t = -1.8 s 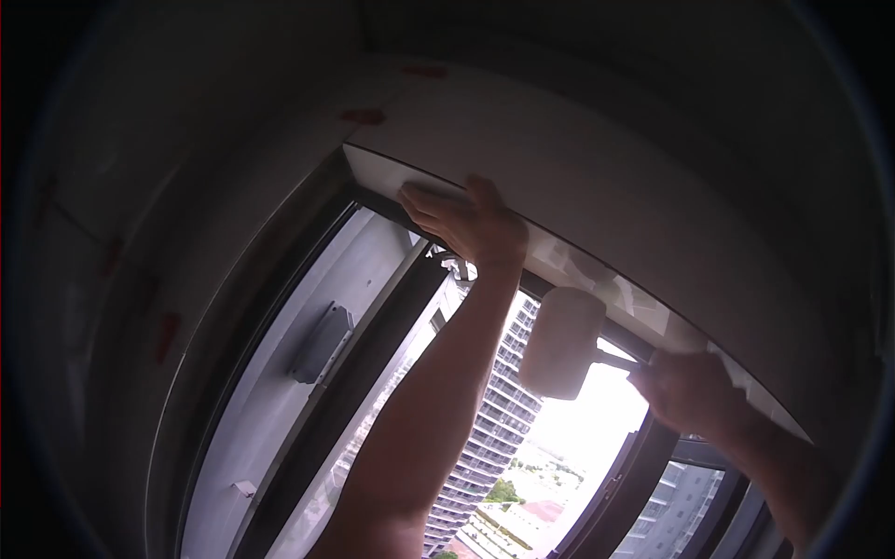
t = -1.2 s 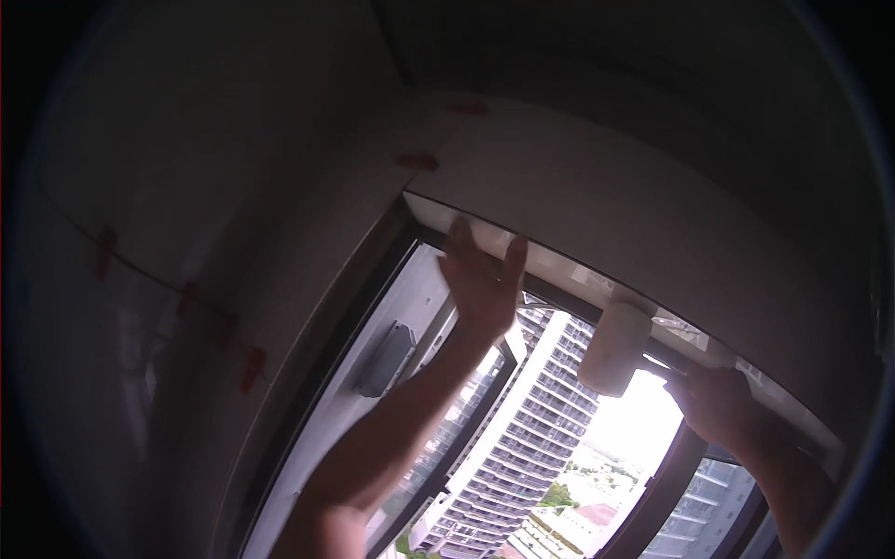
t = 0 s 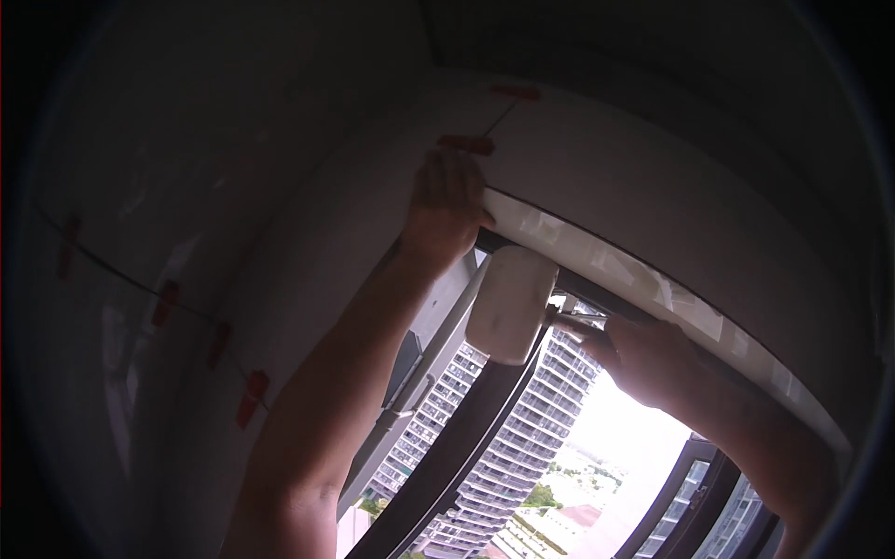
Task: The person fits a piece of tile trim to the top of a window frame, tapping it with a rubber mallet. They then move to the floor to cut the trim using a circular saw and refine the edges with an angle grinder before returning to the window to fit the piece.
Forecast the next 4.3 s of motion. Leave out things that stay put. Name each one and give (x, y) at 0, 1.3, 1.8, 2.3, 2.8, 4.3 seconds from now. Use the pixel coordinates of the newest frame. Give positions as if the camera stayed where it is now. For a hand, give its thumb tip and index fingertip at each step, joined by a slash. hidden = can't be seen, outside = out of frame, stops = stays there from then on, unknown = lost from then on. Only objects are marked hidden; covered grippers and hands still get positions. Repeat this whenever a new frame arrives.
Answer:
white rubber mallet with black handle: (520, 307) (526, 309) (513, 338) (519, 322) (537, 303) (685, 515)
right hand: (592, 345)/(618, 344) (598, 351)/(615, 344) (600, 360)/(610, 352) (593, 349)/(604, 352) (614, 341)/(607, 324) outside/(697, 550)

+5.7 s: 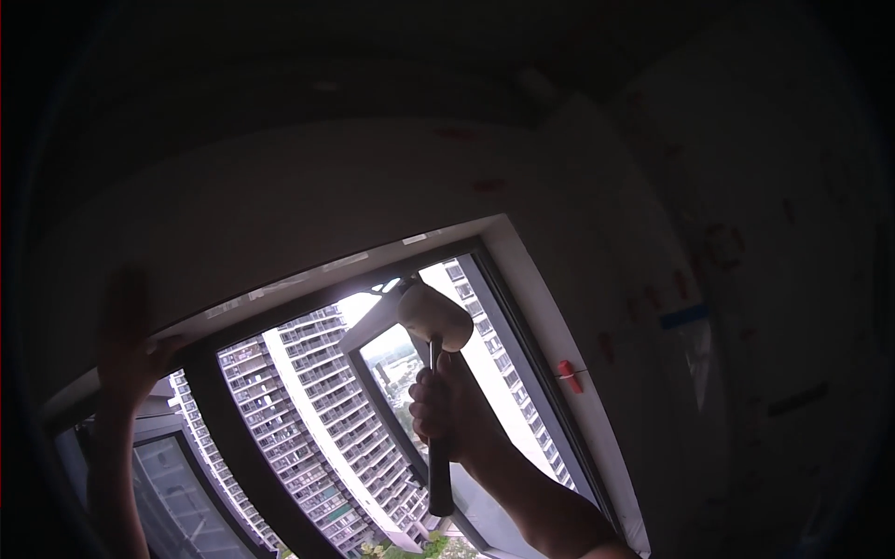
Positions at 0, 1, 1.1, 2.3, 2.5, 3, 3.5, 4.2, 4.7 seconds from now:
white rubber mallet with black handle: (436, 324) (429, 286) (432, 283) (494, 292) (496, 277) (486, 273) (490, 269) (517, 291) (401, 351)
left hand: (171, 341)/(142, 288) (139, 358)/(112, 309) (139, 356)/(113, 305) (371, 263)/(362, 194) (373, 267)/(361, 194) (363, 267)/(357, 197) (366, 268)/(352, 200) (430, 242)/(412, 232) unknown
right hand: (443, 353)/(430, 384) (426, 301)/(424, 339) (430, 302)/(430, 340) (502, 319)/(513, 352) (492, 300)/(491, 335) (476, 285)/(471, 315) (481, 288)/(486, 315) (536, 324)/(537, 338) (457, 389)/(467, 420)

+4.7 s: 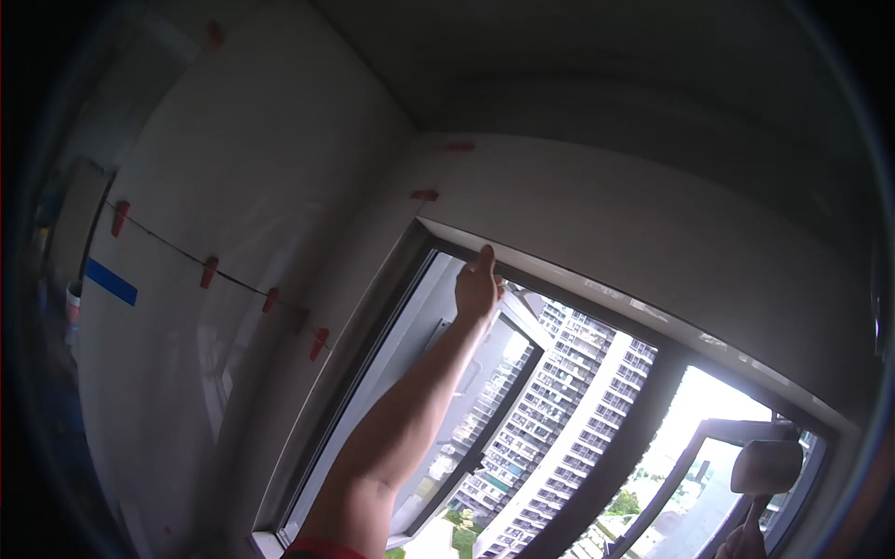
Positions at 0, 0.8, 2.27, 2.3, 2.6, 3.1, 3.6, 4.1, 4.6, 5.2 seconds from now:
white rubber mallet with black handle: (765, 472) (551, 360) (617, 377) (633, 349) (629, 359) (518, 354) (515, 300) (521, 300) (577, 402) (716, 445)
left hand: (488, 243)/(498, 271) (480, 208)/(480, 228) (465, 204)/(470, 226) (464, 204)/(469, 226) (470, 206)/(475, 225) (437, 231)/(439, 236) (487, 220)/(442, 223) (481, 217)/(436, 222) (493, 244)/(453, 204) (680, 330)/(676, 271)
right hand: (754, 526)/(737, 547) (598, 366)/(618, 367) (650, 382)/(691, 401) (657, 378)/(696, 401) (655, 382)/(696, 392) (560, 373)/(583, 360) (547, 321)/(570, 328) (556, 320)/(571, 323) (613, 424)/(646, 418) (748, 456)/(778, 454)

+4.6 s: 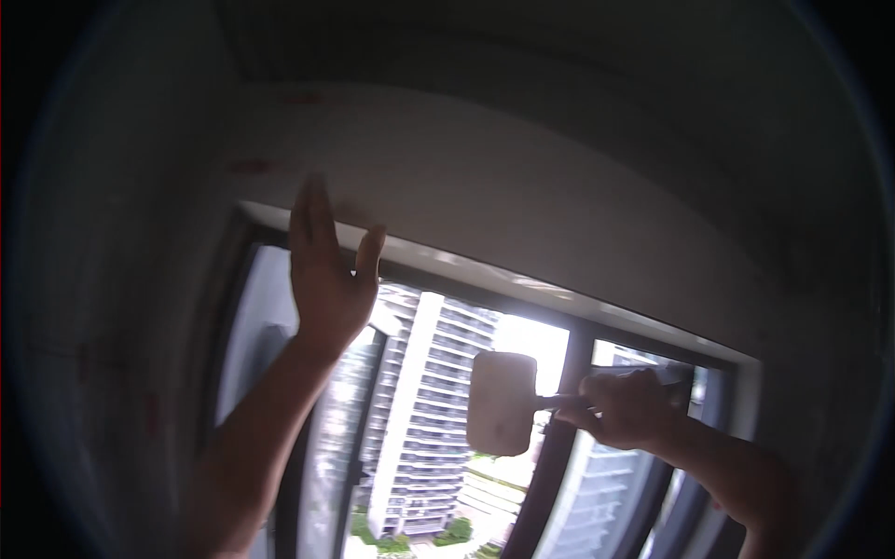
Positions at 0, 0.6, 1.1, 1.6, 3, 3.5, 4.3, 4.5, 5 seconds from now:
white rubber mallet with black handle: (510, 402) (644, 399) (624, 399) (631, 360) (621, 484) (620, 468) (639, 490) (659, 517) (714, 456)
left hand: (378, 232)/(321, 178) (597, 305)/(601, 250) (594, 302)/(597, 252) (600, 299)/(596, 250) (593, 300)/(597, 252) (592, 297)/(598, 253) (579, 296)/(589, 247) (581, 307)/(596, 264) (658, 324)/(672, 290)
right hand: (563, 416)/(589, 400) (680, 402)/(705, 394) (662, 398)/(686, 387) (663, 382)/(684, 378) (601, 441)/(622, 436) (598, 423)/(620, 418) (624, 446)/(648, 442) (656, 488)/(682, 483) (734, 474)/(754, 476)

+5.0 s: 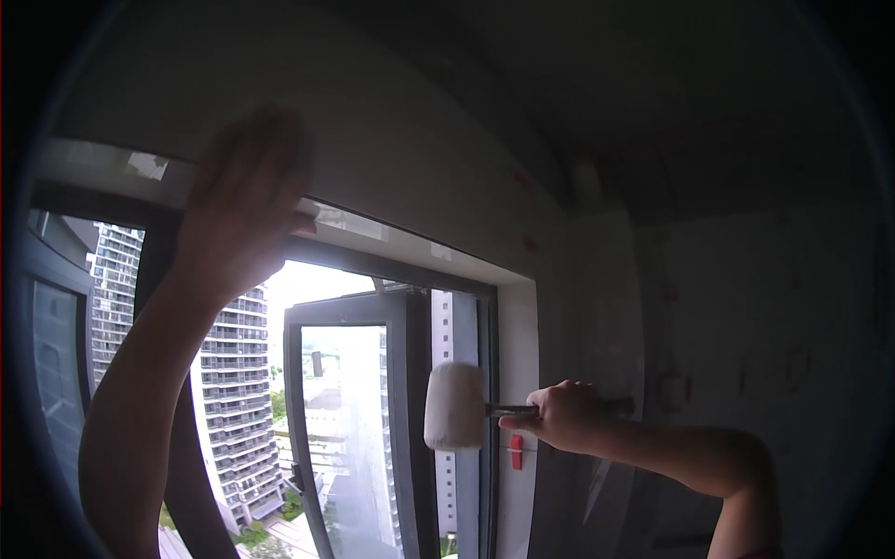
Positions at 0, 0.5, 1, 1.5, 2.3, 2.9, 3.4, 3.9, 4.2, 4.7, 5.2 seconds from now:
white rubber mallet with black handle: (463, 407) (414, 304) (411, 306) (404, 319) (386, 285) (385, 337) (421, 335) (487, 323) (483, 336) stops
right hand: (506, 429)/(544, 426) (468, 334)/(496, 336) (465, 330)/(500, 323) (461, 338)/(495, 335) (435, 307)/(473, 304) (439, 339)/(486, 327) (476, 345)/(518, 326) (528, 322)/(562, 313) (524, 343)/(556, 329) (523, 345)/(552, 339) (523, 340)/(552, 329)

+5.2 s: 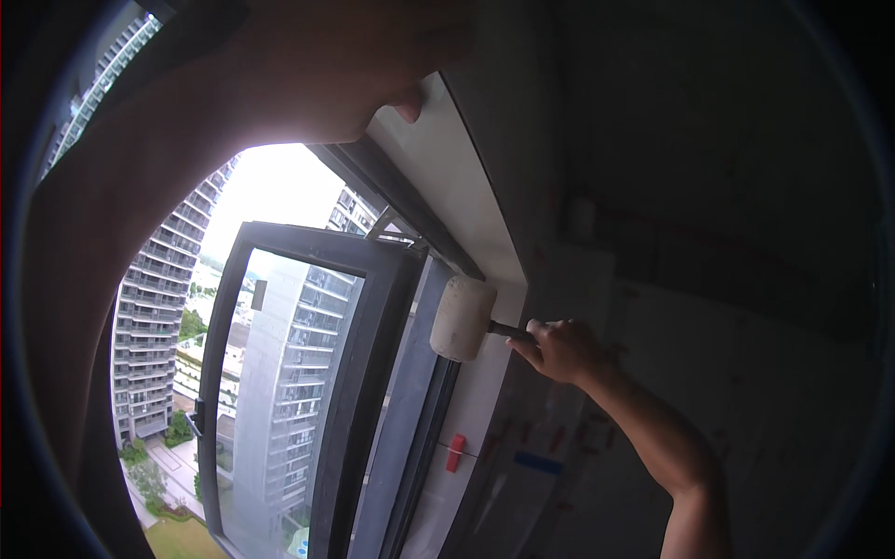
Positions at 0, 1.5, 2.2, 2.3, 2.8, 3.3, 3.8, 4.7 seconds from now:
white rubber mallet with black handle: (470, 320) (412, 250) (207, 136) (188, 111) (163, 170) (188, 152) (168, 150) hidden
left hand: (393, 105)/(444, 57) outside unknown
right hand: (511, 340)/(537, 338) (464, 290)/(499, 296) (298, 145)/(373, 161) (266, 133)/(353, 141) (255, 177)/(316, 155) (279, 160)/(356, 159) (239, 188)/(329, 179) unknown

